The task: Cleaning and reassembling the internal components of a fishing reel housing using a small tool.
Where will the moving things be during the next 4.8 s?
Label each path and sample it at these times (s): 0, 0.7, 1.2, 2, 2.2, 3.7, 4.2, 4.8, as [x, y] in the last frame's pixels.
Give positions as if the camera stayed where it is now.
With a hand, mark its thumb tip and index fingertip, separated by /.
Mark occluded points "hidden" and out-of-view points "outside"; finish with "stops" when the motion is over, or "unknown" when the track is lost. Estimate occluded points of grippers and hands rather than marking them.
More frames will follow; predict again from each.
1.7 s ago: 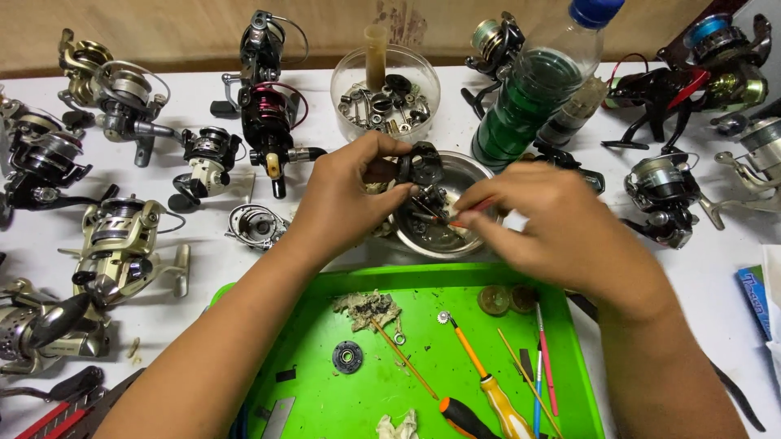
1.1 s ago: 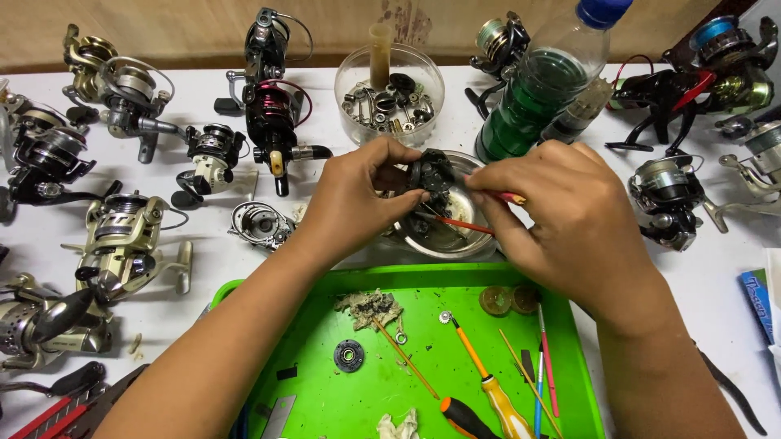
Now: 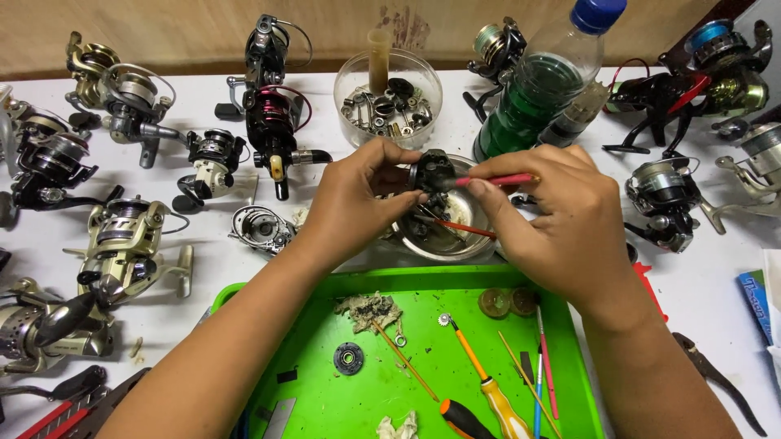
right hand: [472, 180]/[473, 180] [460, 187]/[465, 182] [458, 186]/[460, 183] [468, 186]/[461, 178] [463, 194]/[452, 185] [493, 189]/[482, 185] [487, 193]/[479, 189] [483, 191]/[478, 192]

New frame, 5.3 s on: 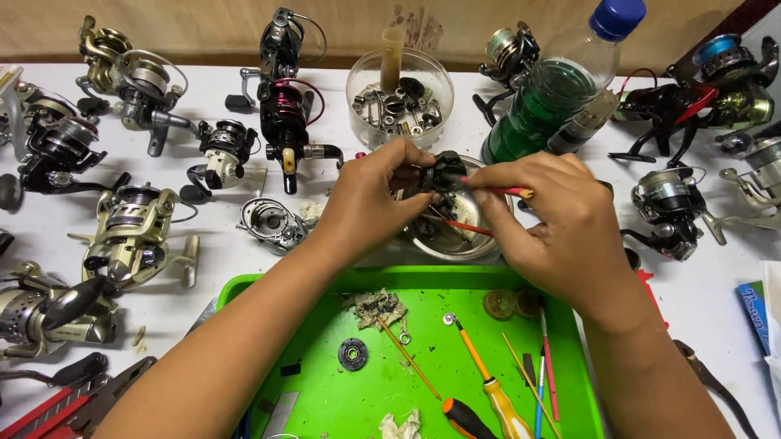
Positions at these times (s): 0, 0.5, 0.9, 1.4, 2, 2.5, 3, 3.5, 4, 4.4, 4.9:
black reel housing: [442, 174] [445, 174] [445, 175] [434, 166] [431, 162] [431, 160] [433, 160] [438, 164] [439, 166] stops
pink-red handled cleaning brush: [491, 187] [500, 188] [497, 183] [489, 204] [471, 220] [464, 219] [460, 219] [537, 178] [498, 182] [505, 183] [494, 188]
left hand: [431, 198]/[424, 170] [431, 199]/[426, 172] [430, 200]/[428, 174] [419, 190]/[421, 160] [419, 186]/[418, 157] [419, 185]/[417, 155] [422, 185]/[416, 154] [429, 190]/[422, 157] [431, 191]/[424, 160] [433, 197]/[426, 167] [433, 197]/[424, 168]
right hand: [481, 191]/[471, 185] [491, 189]/[483, 190] [488, 185]/[481, 186] [485, 210]/[478, 206] [461, 231]/[453, 217] [459, 232]/[447, 213] [463, 234]/[450, 220] [528, 177]/[518, 171] [486, 182]/[483, 177] [493, 182]/[490, 178] [482, 191]/[481, 188]

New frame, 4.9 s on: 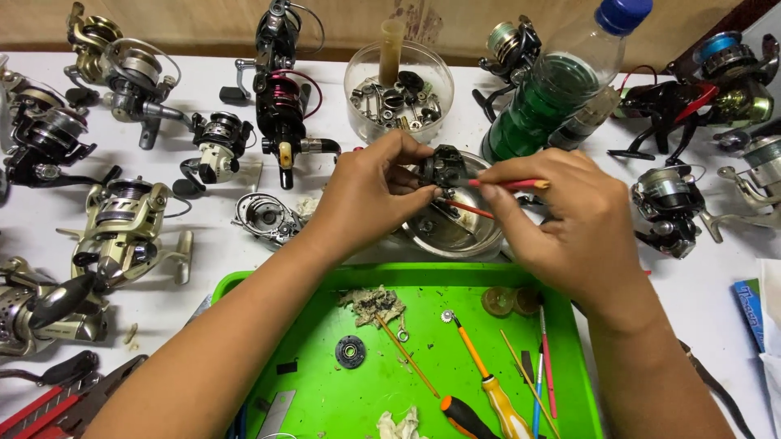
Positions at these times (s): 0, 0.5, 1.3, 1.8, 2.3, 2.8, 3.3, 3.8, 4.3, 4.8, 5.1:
right hand: [484, 188]/[483, 184] [478, 178]/[477, 175] [502, 170]/[498, 174] [499, 173]/[492, 175] [494, 173]/[486, 174] [490, 174]/[494, 175] [476, 184]/[478, 182] [482, 174]/[481, 171] [478, 181]/[479, 179] [479, 184]/[478, 183] [467, 190]/[463, 184]

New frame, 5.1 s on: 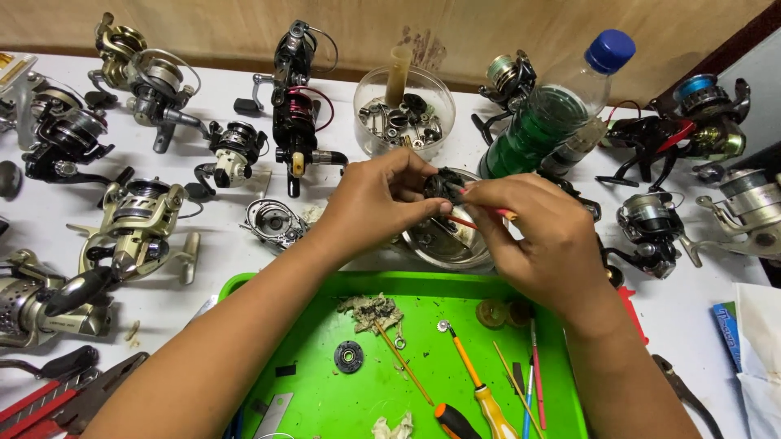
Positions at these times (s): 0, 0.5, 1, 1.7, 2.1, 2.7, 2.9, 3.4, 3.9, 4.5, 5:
black reel housing: [444, 188] [444, 186] [445, 186] [437, 202] [435, 195] [431, 184] [429, 180] [437, 186] [451, 203] stops
pink-red handled cleaning brush: [488, 206] [505, 197] [506, 195] [499, 212] [491, 217] [465, 221] [461, 221] [532, 188] [505, 203] [506, 202] [491, 207]
left hand: [448, 210]/[433, 180] [446, 208]/[430, 181] [443, 213]/[429, 183] [412, 225]/[444, 191] [424, 224]/[446, 207] [420, 206]/[431, 174] [424, 199]/[428, 163] [428, 198]/[431, 164] [442, 218]/[444, 189] [439, 215]/[443, 186] [436, 220]/[441, 189]
right hand: [469, 204]/[466, 198] [491, 194]/[491, 192] [494, 194]/[496, 192] [489, 219]/[490, 216] [485, 231]/[481, 221] [453, 234]/[447, 225] [455, 235]/[446, 224] [521, 187]/[518, 183] [484, 208]/[480, 197] [489, 201]/[484, 194] [479, 213]/[471, 207]

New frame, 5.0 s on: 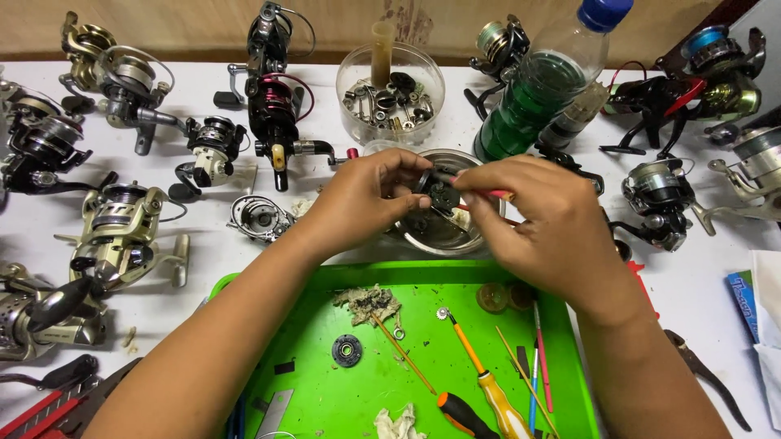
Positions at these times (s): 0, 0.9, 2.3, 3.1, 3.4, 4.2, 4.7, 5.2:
black reel housing: [438, 190] [437, 183] [433, 176] [424, 170] [433, 178] [442, 189] [443, 185] [439, 183]
pink-red handled cleaning brush: [478, 189] [472, 194] [517, 164] [453, 212] [521, 175] [480, 199] [505, 182] [496, 171]
left hand: [427, 205]/[431, 172] [428, 200]/[426, 169] [423, 194]/[422, 162] [411, 187]/[411, 152] [425, 193]/[421, 162] [437, 205]/[433, 175] [436, 203]/[428, 173] [435, 205]/[426, 173]
right hand: [466, 196]/[458, 190] [470, 202]/[451, 195] [512, 163]/[502, 165] [452, 221]/[442, 217] [514, 181]/[494, 178] [471, 205]/[459, 201] [493, 187]/[483, 179] [499, 177]/[481, 173]

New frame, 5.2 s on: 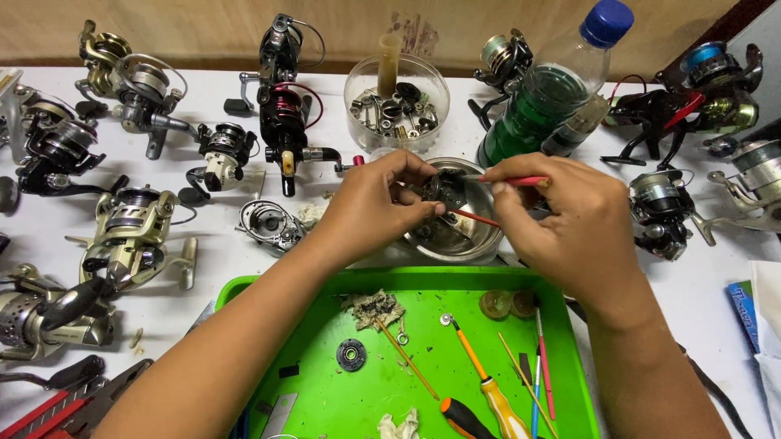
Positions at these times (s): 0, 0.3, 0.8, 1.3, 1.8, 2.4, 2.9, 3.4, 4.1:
black reel housing: [445, 190] [447, 189] [444, 185] [443, 185] [450, 179] [440, 163] stops
pink-red handled cleaning brush: [503, 179] [504, 178] [517, 172] [486, 192] [500, 180] [504, 184] [496, 189] [508, 182] [512, 178]
left hand: [442, 211]/[433, 181] [442, 210]/[433, 179] [438, 207]/[428, 177] [432, 208]/[425, 178] [439, 197]/[428, 173] [424, 174]/[414, 162] [428, 178]/[412, 164] [431, 178]/[413, 167] [434, 182]/[413, 170]
right hand: [506, 185]/[488, 180] [509, 181]/[491, 181] [517, 172]/[507, 173] [476, 196]/[468, 189] [496, 187]/[481, 179] [498, 185]/[483, 178] [488, 189]/[477, 186] [504, 180]/[494, 182] [507, 180]/[497, 180]

